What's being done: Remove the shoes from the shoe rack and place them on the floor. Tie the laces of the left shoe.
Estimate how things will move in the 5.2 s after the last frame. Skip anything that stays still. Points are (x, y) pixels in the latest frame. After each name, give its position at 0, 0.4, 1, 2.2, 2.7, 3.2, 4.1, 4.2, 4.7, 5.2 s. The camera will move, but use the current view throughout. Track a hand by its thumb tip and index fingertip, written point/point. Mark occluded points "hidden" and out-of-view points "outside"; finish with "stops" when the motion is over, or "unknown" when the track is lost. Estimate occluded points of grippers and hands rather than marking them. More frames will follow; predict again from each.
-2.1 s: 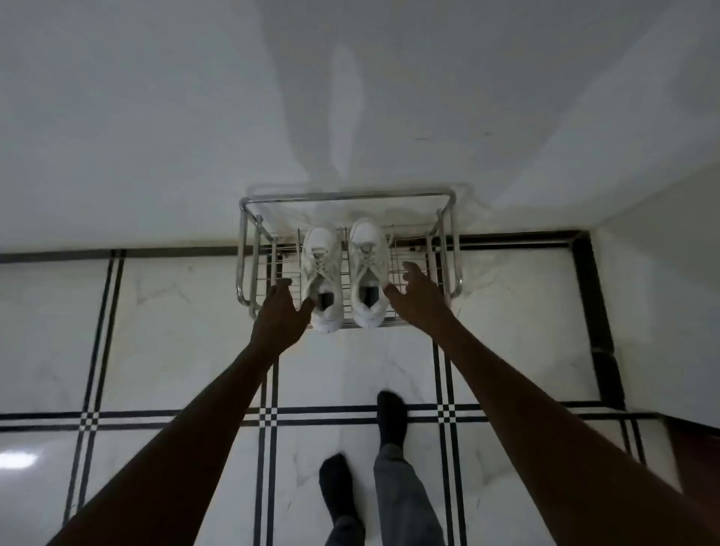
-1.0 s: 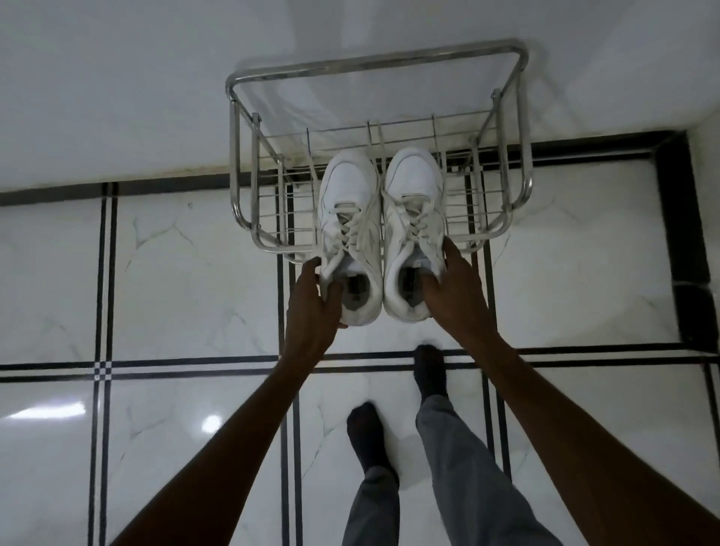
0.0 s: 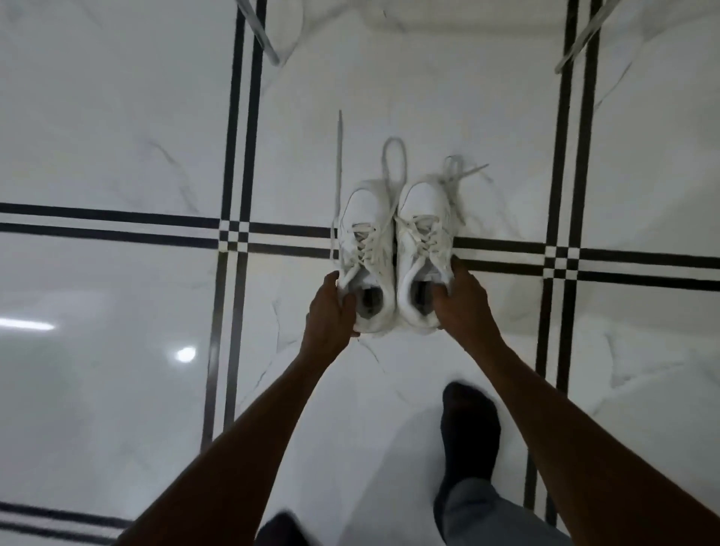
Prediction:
white sneaker: (367, 257) (366, 261) (361, 271) (344, 287) (338, 304) (343, 296) (349, 282) stops
left hand: (352, 292)/(347, 278) (357, 279)/(346, 267) (337, 263)/(333, 272) (313, 258)/(319, 267) (310, 238)/(321, 249) (325, 245)/(333, 249) (226, 261)/(234, 272) (232, 259)/(237, 268) (328, 269)/(336, 255) (293, 282)/(313, 259)
right hand: (437, 284)/(446, 261) (413, 264)/(423, 250) (369, 258)/(372, 259) (349, 257)/(358, 261) (311, 269)/(328, 287) (351, 261)/(348, 255) (407, 237)/(417, 247) (405, 234)/(415, 249) (376, 265)/(362, 265) (378, 265)/(377, 264)

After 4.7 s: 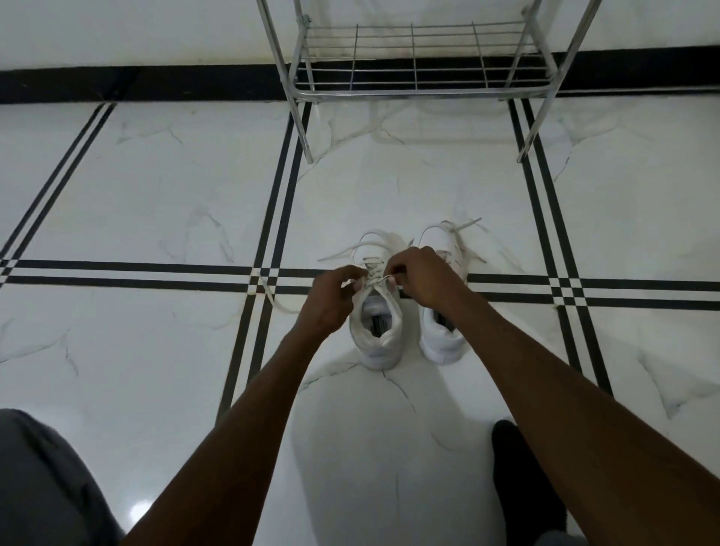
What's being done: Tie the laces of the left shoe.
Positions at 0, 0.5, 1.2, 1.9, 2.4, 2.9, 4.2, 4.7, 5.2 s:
left hand: (355, 287)/(363, 276) (321, 304)/(340, 285) (326, 296)/(344, 297) (335, 298)/(343, 294) (333, 296)/(343, 295) (342, 250)/(359, 268) (353, 268)/(331, 244) (353, 267)/(343, 246) (356, 269)/(363, 266)
right hand: (400, 280)/(387, 282) (401, 284)/(399, 286) (390, 290)/(388, 294) (393, 293)/(390, 296) (390, 293)/(390, 296) (383, 234)/(378, 250) (357, 257)/(357, 260) (367, 272)/(364, 270) (368, 265)/(374, 261)

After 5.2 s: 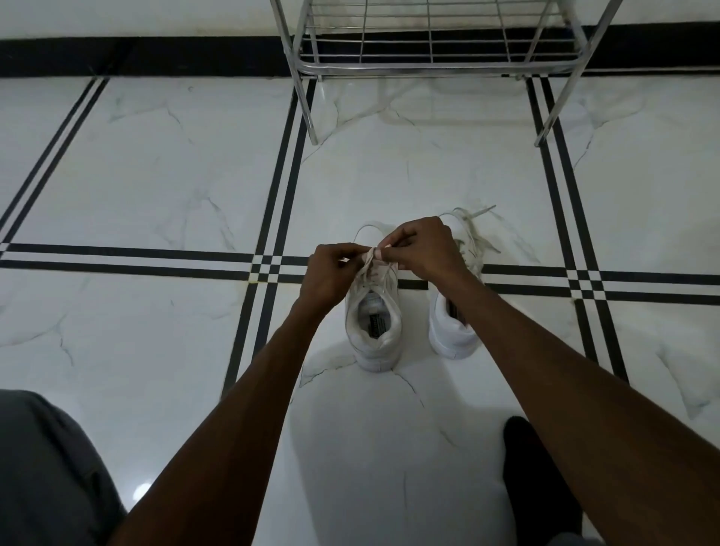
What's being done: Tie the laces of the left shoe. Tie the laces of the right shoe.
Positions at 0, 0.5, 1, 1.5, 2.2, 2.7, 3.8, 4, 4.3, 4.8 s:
white sneaker: (374, 298) (375, 291) (374, 292) (375, 292) (375, 292) (375, 294) (374, 294) (373, 294) (343, 288) (334, 283)
left hand: (364, 257)/(371, 255) (321, 282)/(328, 282) (316, 281)/(320, 280) (345, 265)/(346, 269) (343, 274)/(354, 272) (346, 275)/(354, 270) (345, 282)/(348, 288) (343, 269)/(348, 285) (304, 259)/(327, 272) (322, 233)/(327, 241)
right hand: (377, 254)/(384, 250) (424, 261)/(438, 253) (435, 266)/(442, 262) (365, 295)/(387, 255) (374, 291)/(402, 288) (387, 257)/(373, 259) (417, 279)/(415, 284) (398, 284)/(402, 284) (366, 293)/(366, 283) (389, 262)/(387, 253)

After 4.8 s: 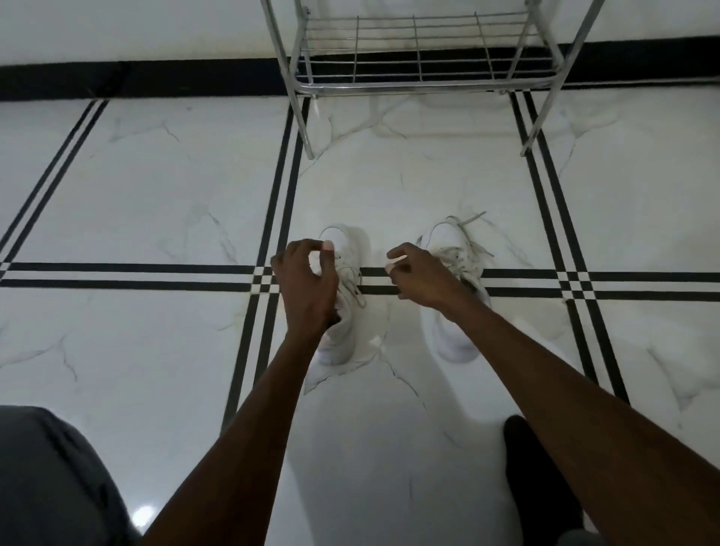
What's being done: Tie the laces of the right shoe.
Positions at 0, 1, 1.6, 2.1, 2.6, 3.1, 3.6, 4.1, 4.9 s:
white sneaker: (456, 286) (436, 300) (431, 302) (429, 307) (433, 307) (434, 306) (431, 306) stops
left hand: (325, 243)/(330, 251) (424, 291)/(418, 273) (401, 278)/(404, 281) (399, 282)/(400, 281) (401, 222)/(413, 232) (418, 241)/(424, 265) (410, 255)/(423, 258) (377, 233)/(373, 249) (396, 290)/(406, 275)
right hand: (390, 269)/(387, 261) (427, 295)/(437, 281) (448, 289)/(444, 283) (439, 287)/(439, 282) (427, 246)/(422, 249) (424, 265)/(434, 272) (428, 252)/(428, 248) (442, 257)/(448, 254) (446, 284)/(439, 265)

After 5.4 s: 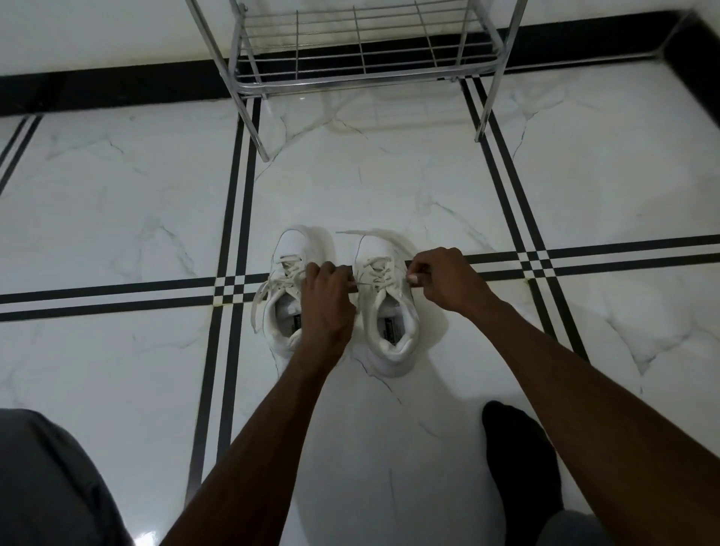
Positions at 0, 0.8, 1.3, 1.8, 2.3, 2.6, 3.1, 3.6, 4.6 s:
left hand: (335, 300)/(347, 287) (368, 287)/(365, 290) (360, 292)/(358, 279) (354, 287)/(360, 286) (357, 298)/(362, 285) (351, 300)/(354, 297) (357, 269)/(362, 284) (365, 240)/(378, 252) (371, 259)/(359, 244)
right hand: (420, 281)/(411, 281) (408, 285)/(412, 286) (426, 291)/(421, 290) (413, 283)/(406, 281) (420, 286)/(414, 290) (417, 285)/(412, 288) (417, 268)/(414, 281) (402, 244)/(390, 233) (388, 252)/(385, 246)

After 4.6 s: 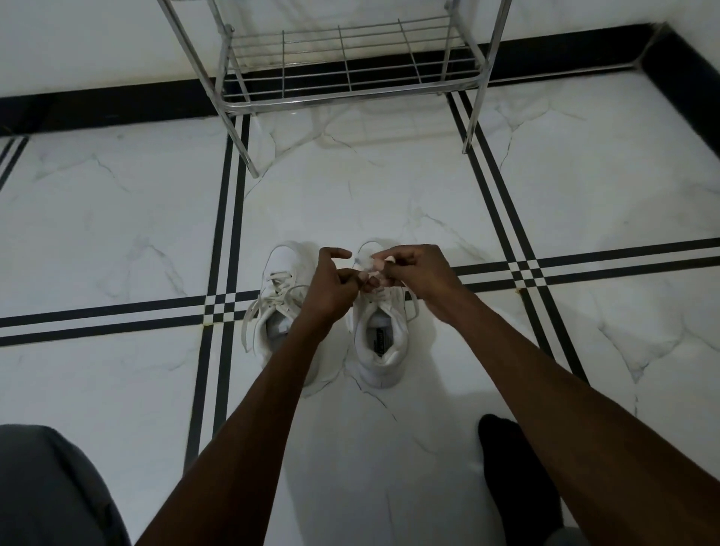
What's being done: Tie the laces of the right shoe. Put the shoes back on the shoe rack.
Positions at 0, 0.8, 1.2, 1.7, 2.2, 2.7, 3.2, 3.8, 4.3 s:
white sneaker: (282, 307) (282, 307) (282, 307) (282, 307) (282, 307) (282, 307) (282, 307) (291, 311) (311, 267)
white sneaker: (379, 313) (379, 312) (384, 309) (384, 310) (383, 310) (382, 310) (383, 310) (347, 298) (364, 258)
left hand: (362, 274)/(349, 260) (363, 276)/(373, 270) (329, 310)/(341, 296) (327, 314)/(335, 304) (339, 295)/(348, 275) (334, 312)/(354, 304) (338, 283)/(338, 273) (303, 333)/(290, 312) (297, 285)/(286, 268)
right hand: (378, 267)/(375, 261) (380, 276)/(388, 270) (432, 291)/(439, 296) (434, 298)/(436, 302) (407, 296)/(422, 272) (423, 299)/(413, 301) (392, 294)/(394, 305) (353, 315)/(362, 306) (381, 278)/(384, 263)

